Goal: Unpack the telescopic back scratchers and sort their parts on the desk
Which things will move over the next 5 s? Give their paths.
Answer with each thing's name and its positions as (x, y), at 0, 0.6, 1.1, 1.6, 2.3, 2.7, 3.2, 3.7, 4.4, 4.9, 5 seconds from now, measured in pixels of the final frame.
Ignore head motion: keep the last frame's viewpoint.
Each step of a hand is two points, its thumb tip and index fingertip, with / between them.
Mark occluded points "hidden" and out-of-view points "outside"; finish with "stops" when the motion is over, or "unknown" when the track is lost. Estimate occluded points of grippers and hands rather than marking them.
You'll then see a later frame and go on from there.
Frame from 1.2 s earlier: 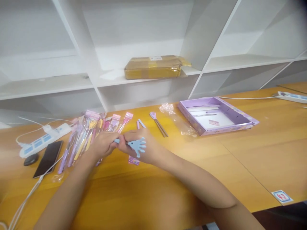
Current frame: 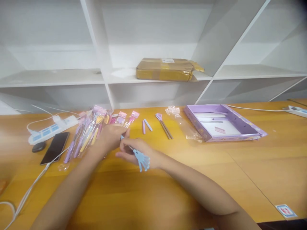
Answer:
blue claw scratcher with metal shaft: (138, 157) (134, 181) (130, 176) (130, 182) (112, 198) (160, 117) (173, 120) (166, 123) (166, 124) (167, 127) (167, 127)
light blue handle grip: (122, 137) (121, 150) (119, 144) (127, 151) (104, 133) (122, 124) (135, 129) (134, 129) (133, 130) (137, 131) (136, 129)
left hand: (127, 131)/(121, 139) (127, 135)/(118, 141) (124, 132)/(117, 140) (137, 139)/(129, 146) (111, 124)/(102, 131) (122, 133)/(123, 122) (131, 139)/(135, 133) (132, 141)/(136, 133) (132, 142)/(136, 130) (134, 143)/(135, 134) (128, 137)/(128, 132)
right hand: (118, 153)/(130, 153) (118, 170)/(127, 169) (114, 163)/(116, 162) (122, 162)/(124, 168) (110, 227)/(118, 223) (153, 112)/(153, 121) (173, 119)/(171, 120) (168, 123)/(168, 124) (163, 118)/(164, 120) (137, 131)/(139, 120) (137, 133)/(138, 122)

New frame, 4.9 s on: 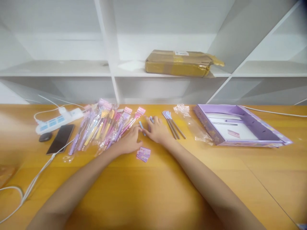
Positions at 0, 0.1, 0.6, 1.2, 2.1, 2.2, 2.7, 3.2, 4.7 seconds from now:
light blue handle grip: (142, 128) (142, 126) (148, 122) stops
pink claw scratcher with metal shaft: (135, 119) (135, 119) (135, 119) (143, 148) (147, 149) (153, 146) (161, 164) (142, 167) (141, 171)
pink handle grip: hidden hidden hidden (126, 162) (138, 176) (156, 175) (166, 219) (122, 206) (118, 209)
clear plastic wrapper: hidden hidden hidden (136, 154) (143, 163) (155, 163) (164, 208) (131, 195) (127, 195)
pink label card: (141, 111) (141, 111) (141, 111) (156, 138) (152, 133) (151, 133) (160, 136) (155, 152) (154, 155)
packaged purple scratcher with white label: hidden hidden (117, 129) (116, 150) (109, 134) (110, 136) stops
left hand: (139, 140)/(141, 131) (134, 134)/(133, 128) (128, 131)/(130, 125) (131, 139)/(129, 133) (111, 129)/(112, 121) (115, 131)/(114, 121) (141, 138)/(156, 150) (149, 166)/(151, 155) (149, 169)/(151, 157)
right hand: (143, 128)/(146, 117) (142, 130)/(144, 118) (150, 126)/(151, 118) (147, 126)/(148, 124) (153, 134)/(154, 133) (153, 134)/(151, 133) (155, 141)/(153, 141) (154, 150)/(156, 141) (164, 149)/(158, 152)

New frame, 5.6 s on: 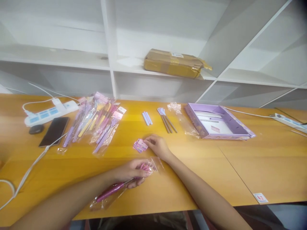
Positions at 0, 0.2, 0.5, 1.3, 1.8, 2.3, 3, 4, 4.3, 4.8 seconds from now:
pink claw scratcher with metal shaft: (139, 172) (139, 168) (134, 165) (160, 150) (161, 150) (160, 152) (158, 147) (167, 164) (170, 166) (169, 167)
pink handle grip: (109, 192) (111, 193) (114, 193) (147, 162) (145, 164) (145, 164) (146, 161) (147, 166) (148, 162) (146, 162)
clear plastic wrapper: (122, 185) (123, 183) (121, 182) (167, 141) (189, 123) stops
left hand: (151, 174)/(155, 170) (149, 168)/(151, 166) (145, 157)/(143, 160) (149, 165)/(149, 172) (150, 168)/(149, 174) (150, 168)/(149, 175) (148, 161)/(149, 170) (148, 167)/(146, 169) (147, 163)/(141, 167) (143, 163)/(136, 166)
right hand: (144, 140)/(144, 142) (153, 137)/(148, 141) (146, 160)/(139, 153) (180, 130)/(173, 134) (200, 111)/(194, 117) unknown

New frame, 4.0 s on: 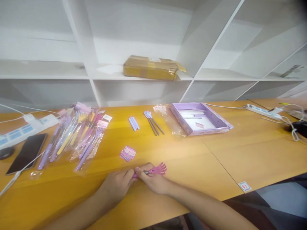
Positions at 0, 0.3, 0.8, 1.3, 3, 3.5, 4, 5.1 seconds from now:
pink claw scratcher with metal shaft: (154, 171) (158, 172) (157, 173) (191, 141) (158, 122) (156, 123) stops
pink handle grip: (135, 176) (136, 172) (133, 172) (102, 152) (119, 160) (118, 160) (116, 156) (129, 126)
left hand: (135, 177)/(134, 179) (134, 173)/(129, 179) (130, 173)/(124, 178) (106, 154)/(105, 159) (118, 161)/(112, 167) (118, 161)/(112, 168) (116, 157)/(113, 164) (126, 122)/(122, 125)
right hand: (134, 168)/(136, 184) (138, 165)/(146, 178) (139, 164)/(146, 178) (180, 134)/(184, 148) (156, 119)/(157, 123) (154, 120)/(157, 122) (154, 116)/(154, 119) (132, 162)/(134, 167)

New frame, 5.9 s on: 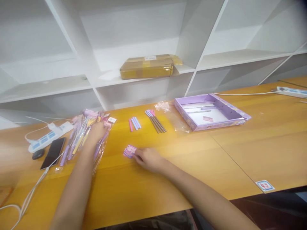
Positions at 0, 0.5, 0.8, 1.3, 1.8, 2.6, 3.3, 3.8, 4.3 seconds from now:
purple telescopic back scratcher: (98, 142) (119, 173) (116, 174) (114, 173) (113, 173) (114, 173) (115, 175) (114, 173) (113, 176)
clear plastic wrapper: (98, 150) (116, 180) (117, 175) (113, 176) (113, 180) (114, 181) (116, 179) (117, 176) (111, 180)
pink label card: hidden hidden (123, 167) (122, 167) (121, 167) (122, 172) (125, 169) (133, 153) (125, 154)
left hand: (109, 126)/(108, 125) (129, 164)/(126, 172) (123, 173)/(126, 172) (124, 169)/(121, 175) (123, 168)/(120, 176) (123, 167)/(118, 178) (126, 172)/(122, 177) (122, 170)/(120, 174) (123, 177)/(121, 156)
right hand: (135, 157)/(137, 159) (125, 175)/(125, 164) (129, 170)/(123, 162) (131, 166)/(124, 153) (126, 175)/(121, 164) (127, 178)/(121, 177) (130, 170)/(129, 171) (136, 151)/(137, 153) (123, 172)/(127, 174)

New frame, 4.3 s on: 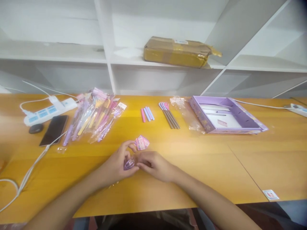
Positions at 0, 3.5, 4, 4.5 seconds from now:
purple telescopic back scratcher: (127, 165) (155, 152) stops
clear plastic wrapper: (126, 168) (185, 114) stops
left hand: (137, 167)/(135, 144) (138, 159)/(134, 169) stops

